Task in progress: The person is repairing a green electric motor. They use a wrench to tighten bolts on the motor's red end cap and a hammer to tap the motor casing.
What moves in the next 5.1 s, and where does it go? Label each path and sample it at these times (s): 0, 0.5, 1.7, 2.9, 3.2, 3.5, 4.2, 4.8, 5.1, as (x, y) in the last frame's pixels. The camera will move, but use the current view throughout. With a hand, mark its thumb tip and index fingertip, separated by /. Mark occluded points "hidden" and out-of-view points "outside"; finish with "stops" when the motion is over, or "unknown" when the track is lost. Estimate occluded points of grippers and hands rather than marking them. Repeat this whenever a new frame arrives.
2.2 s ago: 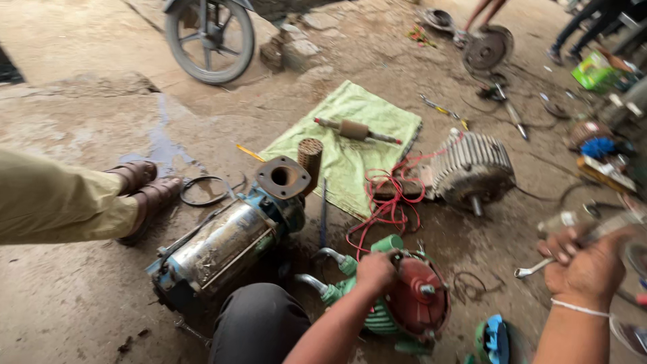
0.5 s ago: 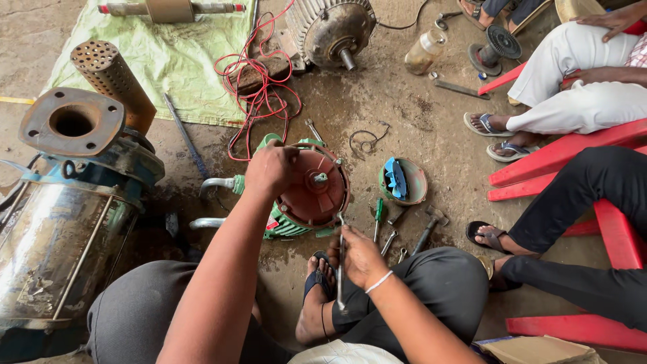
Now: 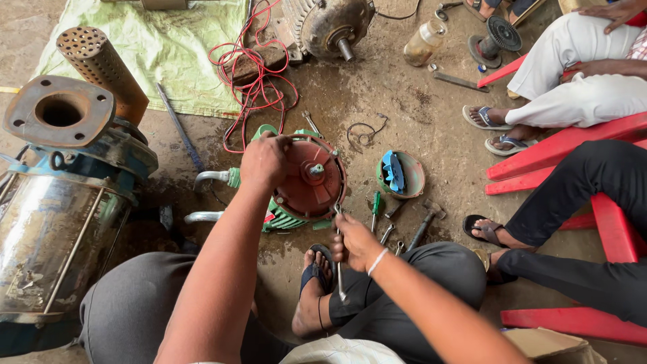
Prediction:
long silver ring wrench: (339, 253) (357, 237) (350, 260) (359, 252) (344, 252) (372, 246) (371, 196) (372, 142) (367, 241)
left hand: (279, 150)/(289, 144) (297, 146)/(284, 139) (298, 146)/(286, 138) (297, 147)/(281, 133) (300, 148)/(285, 139) (300, 148)/(284, 136) (301, 152)/(286, 144) (300, 150)/(283, 137) (299, 147)/(283, 134)
right hand: (338, 217)/(339, 224) (341, 213)/(340, 220) (342, 208)/(341, 222) (348, 206)/(345, 219) (346, 205)/(340, 219) (344, 203)/(346, 218) (344, 210)/(349, 207) (358, 182)/(354, 180) (353, 196)/(353, 208)

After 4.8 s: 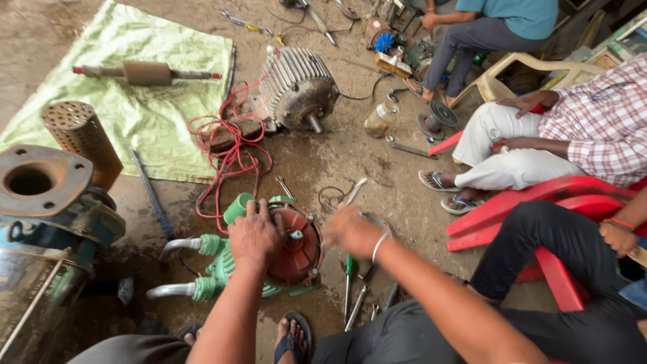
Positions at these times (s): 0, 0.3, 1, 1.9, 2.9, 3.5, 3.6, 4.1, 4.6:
long silver ring wrench: (344, 207) (343, 304) (318, 324) (359, 240) (345, 297) (353, 260) (351, 291) (322, 317) (325, 321)
right hand: (332, 245)/(328, 243) (328, 259)/(328, 270) (317, 268)/(313, 279) (329, 248)/(334, 247) (325, 251)/(325, 266) (329, 249)/(334, 259) (329, 261)/(329, 274) (323, 267)/(318, 282) (322, 268)/(318, 283)

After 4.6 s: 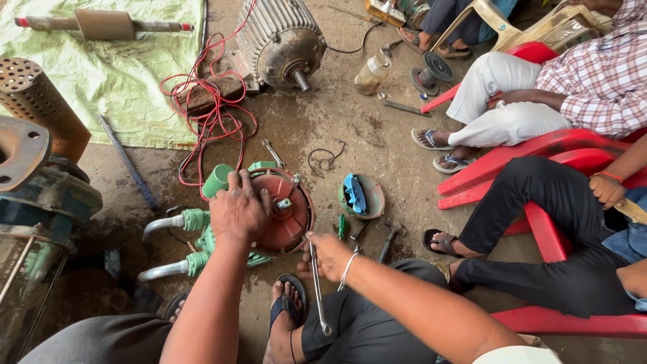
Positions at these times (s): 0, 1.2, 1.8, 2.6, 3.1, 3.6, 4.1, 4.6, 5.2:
long silver ring wrench: (316, 285) (322, 201) (300, 192) (288, 187) (363, 168) (312, 243) (328, 263) (330, 285) (277, 271)
left hand: (263, 189)/(241, 170) (267, 188)/(245, 167) (261, 178)/(246, 163) (256, 178)/(249, 162) (250, 179)/(243, 163) (240, 171)/(241, 169) (247, 171)/(244, 171) stops
right hand: (312, 233)/(309, 248) (314, 228)/(325, 194) (298, 202)/(305, 198) (294, 204)/(299, 197) (348, 164)/(331, 167) (325, 244)/(317, 235) (332, 232)/(339, 212) (323, 246)/(315, 254) (305, 240)/(290, 248)

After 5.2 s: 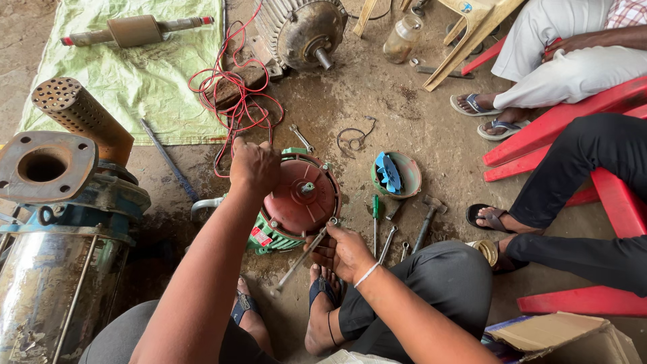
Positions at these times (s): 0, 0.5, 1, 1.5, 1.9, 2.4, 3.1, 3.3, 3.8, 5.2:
long silver ring wrench: (306, 254) (313, 253) (335, 272) (321, 272) (334, 277) (374, 231) (360, 186) (357, 183) (346, 176) (344, 270)
left hand: (271, 162)/(266, 160) (285, 160)/(279, 154) (284, 162)/(279, 156) (286, 163)/(281, 157) (285, 166)/(281, 161) (288, 170)/(281, 162) (283, 169)/(283, 161) (285, 168)/(283, 161) (283, 164)/(277, 168) (280, 160)/(274, 168)
right hand: (332, 224)/(317, 232) (332, 225)/(320, 231) (337, 229)/(332, 236) (339, 231)/(327, 235) (338, 230)/(334, 237) (346, 227)/(341, 226) (346, 221)/(348, 210) (345, 218)/(346, 209) (345, 218)/(345, 207) (349, 219)/(343, 233)

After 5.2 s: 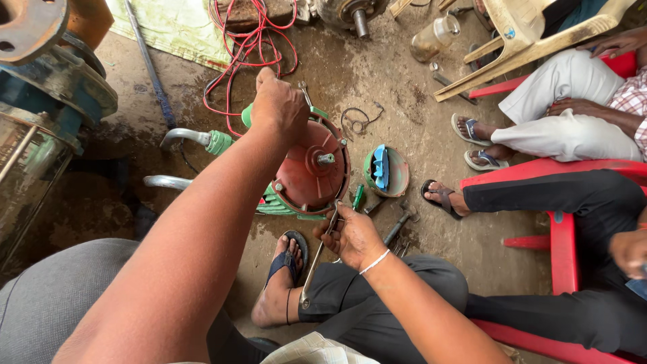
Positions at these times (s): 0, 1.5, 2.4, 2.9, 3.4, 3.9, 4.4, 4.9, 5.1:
long silver ring wrench: (320, 254) (327, 255) (360, 161) (376, 234) (321, 251) (379, 197) (325, 261) (360, 155) (379, 181)
left hand: (290, 112)/(280, 119) (290, 111)/(280, 119) (298, 112)/(285, 118) (307, 110)/(316, 97) (307, 110)/(304, 111) (311, 114)/(309, 113) (321, 105)/(317, 105) (312, 76)/(315, 70) (317, 72)/(319, 72)
right hand: (342, 203)/(330, 215) (340, 204)/(331, 216) (344, 205)/(340, 194) (350, 192)/(350, 207) (341, 202)/(331, 214) (346, 199)/(351, 190) (341, 208)/(331, 220) (343, 202)/(339, 190) (341, 200)/(349, 174)

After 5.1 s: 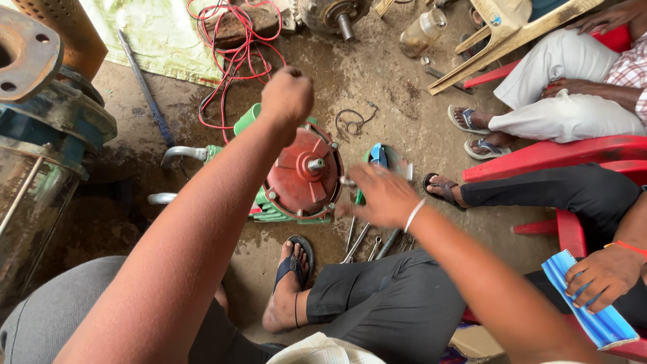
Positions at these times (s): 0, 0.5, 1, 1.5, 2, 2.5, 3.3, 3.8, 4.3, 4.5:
long silver ring wrench: (376, 179) (362, 208) (443, 175) (451, 195) (465, 222) (456, 210) (362, 228) (366, 207) (459, 184) (401, 173)
green motor with red end cap: (294, 175) (311, 177) (323, 165) (324, 173) (333, 174) (321, 166) (352, 155) stops
left hand: (305, 82)/(308, 81) (312, 116)/(308, 114) (329, 203)/(331, 191) (320, 204)/(320, 194) (331, 215)/(325, 197) (325, 194)/(328, 185) (368, 183)/(372, 187) (387, 173)/(382, 173) (372, 155)/(373, 144) (402, 198)/(404, 149)
right hand: (342, 201)/(347, 175) (339, 212)/(338, 201) (425, 166)/(437, 157) (452, 176)/(445, 170) (465, 199)/(455, 196) (462, 184)/(461, 180) (377, 205)/(359, 203) (392, 184)/(380, 178) (486, 163)/(468, 164) (435, 146)/(412, 153)

